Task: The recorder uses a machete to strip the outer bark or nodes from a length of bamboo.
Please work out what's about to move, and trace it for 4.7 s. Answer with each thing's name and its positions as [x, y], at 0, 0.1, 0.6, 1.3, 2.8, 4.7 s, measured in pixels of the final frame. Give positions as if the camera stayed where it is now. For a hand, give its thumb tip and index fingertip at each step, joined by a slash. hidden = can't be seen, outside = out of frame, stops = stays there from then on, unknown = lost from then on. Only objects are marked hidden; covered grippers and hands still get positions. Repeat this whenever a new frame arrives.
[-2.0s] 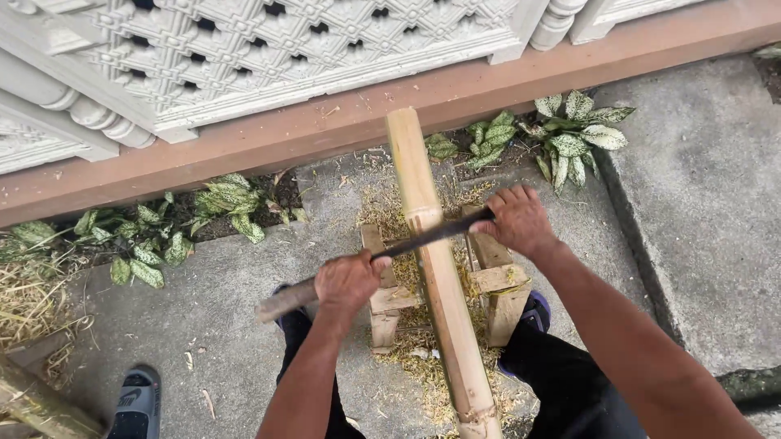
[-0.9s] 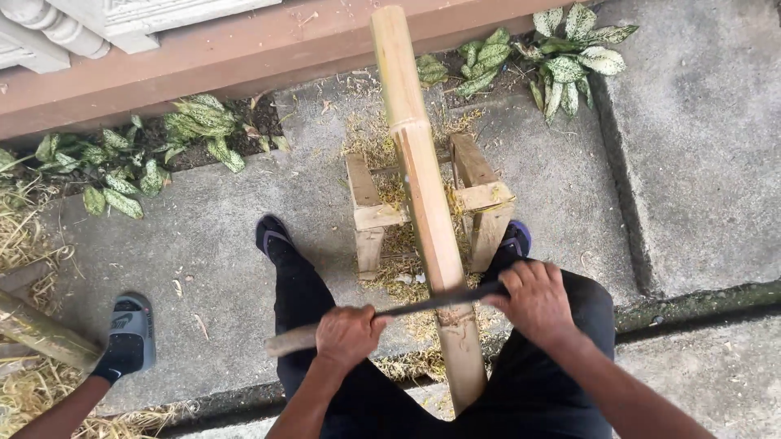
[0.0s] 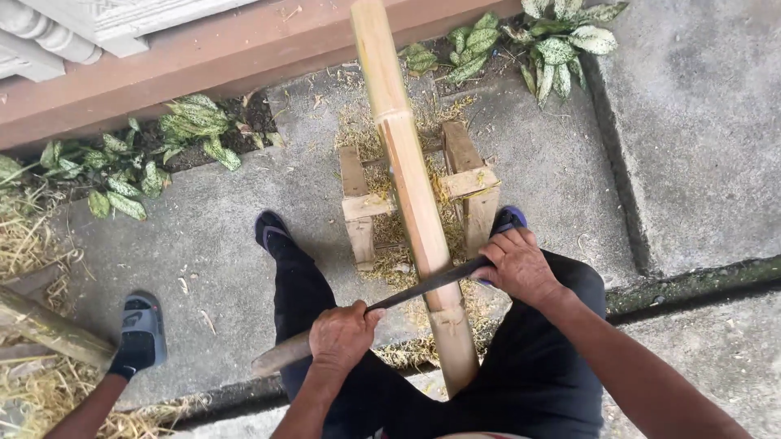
machete with wooden handle: [383, 304] [387, 324] [387, 324] [396, 338] [360, 163] [303, 261]
left hand: [385, 323]/[361, 334] [387, 330]/[364, 340] [388, 334]/[373, 343] [400, 347]/[381, 347] [354, 169]/[340, 180] [324, 287]/[326, 292]
right hand: [477, 289]/[484, 267] [479, 292]/[489, 272] [472, 279]/[481, 257] [488, 308]/[491, 291] [445, 136]/[464, 119] [428, 300]/[458, 266]

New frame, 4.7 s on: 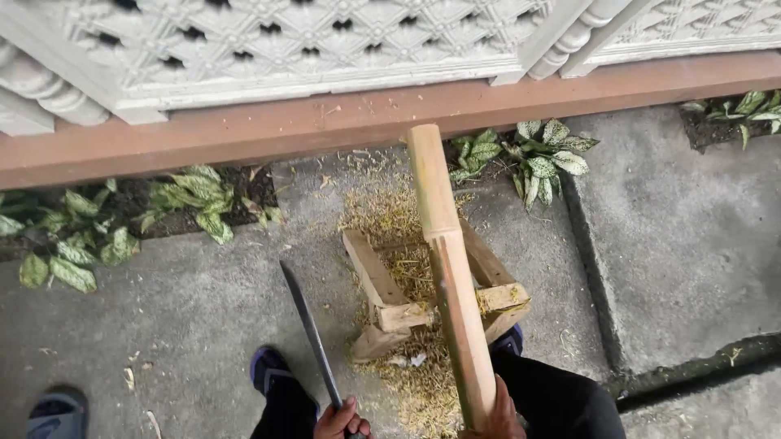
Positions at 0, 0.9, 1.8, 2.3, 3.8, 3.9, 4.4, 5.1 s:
machete with wooden handle: [325, 370] [350, 396] [442, 319] [420, 265] outside outside [433, 308] [430, 321]
partly stripped bamboo pole: [458, 296] [463, 314] [474, 327] stops
left hand: [352, 402]/[352, 408] [358, 409]/[370, 425] [431, 326]/[413, 340] [420, 271]/[398, 283] outside outside [439, 312]/[410, 334] [437, 324]/[406, 336]
right hand: [471, 413]/[501, 372] outside/[500, 373] [505, 255]/[498, 214] [500, 233]/[508, 213] [557, 420]/[566, 394] [561, 434]/[569, 408] [510, 286]/[516, 269] [505, 298]/[518, 275]

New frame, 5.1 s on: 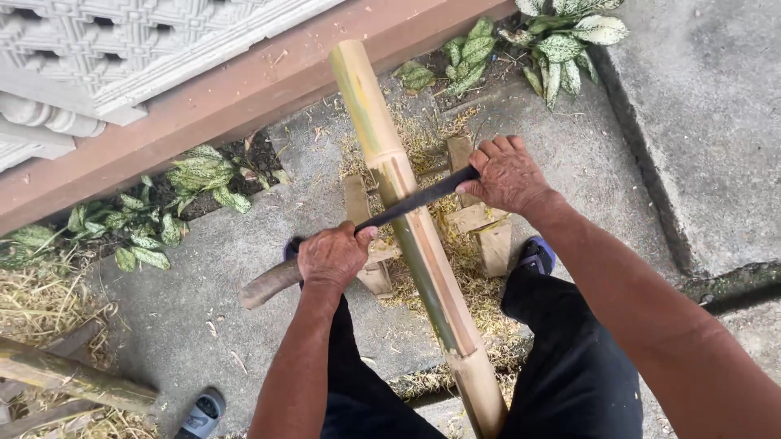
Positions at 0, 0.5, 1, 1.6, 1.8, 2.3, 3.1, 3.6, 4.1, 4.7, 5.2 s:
machete with wooden handle: [372, 223] [428, 331] [363, 203] [413, 331] [402, 318] [351, 185] [414, 347] [352, 174] [407, 300] [410, 321] [415, 341]
left hand: [374, 226]/[352, 240] [429, 336]/[403, 351] [361, 207]/[338, 232] [416, 338]/[391, 350] [403, 323]/[377, 338] [350, 191]/[326, 203] [414, 353]/[389, 360] [353, 185]/[331, 201] [405, 309]/[381, 322] [413, 340]/[390, 351] [416, 351]/[394, 352]
right hand: [458, 192]/[478, 164] [516, 306]/[528, 277] [450, 174]/[476, 154] [511, 309]/[521, 278] [499, 293]/[506, 261] [435, 151]/[454, 127] [508, 321]/[521, 297] [441, 141]/[468, 119] [496, 269]/[513, 243] [500, 285]/[514, 262] [514, 319]/[528, 293]

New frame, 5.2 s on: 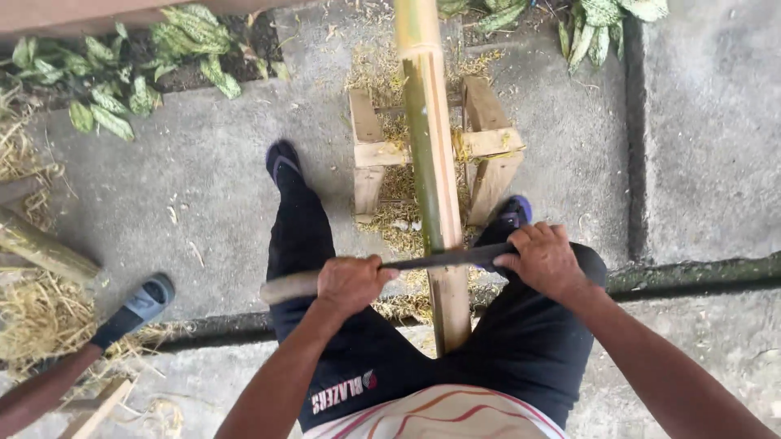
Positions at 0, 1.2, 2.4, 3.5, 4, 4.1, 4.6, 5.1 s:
machete with wooden handle: [398, 265] [366, 69] [394, 224] [360, 52] [362, 61] [359, 51] [365, 105] [393, 232]
left hand: [399, 272]/[375, 272] [365, 65]/[339, 91] [393, 229]/[368, 232] [363, 46]/[335, 65] [361, 58]/[337, 77] [359, 50]/[333, 71] [361, 105]/[337, 121] [397, 235]/[368, 245]
right hand: [498, 262]/[517, 241] [465, 46]/[497, 37] [486, 214]/[506, 194] [455, 47]/[477, 22] [448, 45]/[472, 30] [449, 33]/[474, 13] [446, 85]/[467, 72] [477, 214]/[496, 194]

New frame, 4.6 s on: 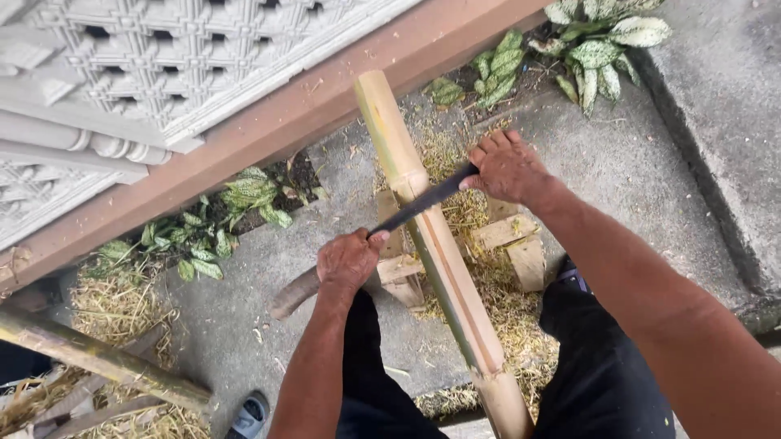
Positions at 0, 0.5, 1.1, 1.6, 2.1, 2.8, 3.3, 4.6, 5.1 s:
machete with wooden handle: [388, 224] [441, 347] [380, 200] [385, 216] [416, 285] [380, 205] [423, 334] [367, 208] [394, 281]
left hand: [384, 230]/[366, 243] [444, 353]/[419, 361] [381, 203]/[360, 218] [384, 222]/[365, 242] [417, 293]/[396, 298] [381, 215]/[362, 229] [422, 342]/[396, 355] [365, 215]/[346, 236] [395, 285]/[374, 296]
right hand: [461, 187]/[480, 165] [525, 313]/[542, 284] [468, 177]/[489, 149] [472, 181]/[493, 163] [503, 258]/[523, 226] [465, 177]/[490, 152] [519, 317]/[529, 281] [436, 165]/[458, 149] [468, 234]/[490, 215]

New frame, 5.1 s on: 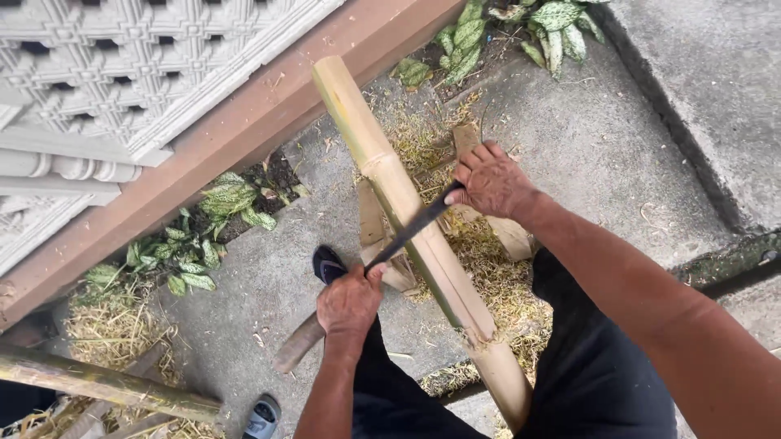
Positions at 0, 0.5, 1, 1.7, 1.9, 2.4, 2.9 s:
machete with wooden handle: [378, 260] [436, 341] [356, 203] [350, 221] [366, 245] [348, 202] [420, 325]
left hand: [379, 263]/[362, 278] [438, 343]/[415, 358] [352, 207]/[336, 228] [350, 230]/[335, 246] [364, 249]/[348, 266] [351, 216]/[336, 236] [418, 327]/[395, 340]
right hand: [445, 204]/[467, 183] [515, 294]/[526, 269] [424, 158]/[443, 134] [417, 168]/[436, 140] [436, 197]/[458, 175] [409, 151]/[428, 119] [491, 278]/[506, 246]

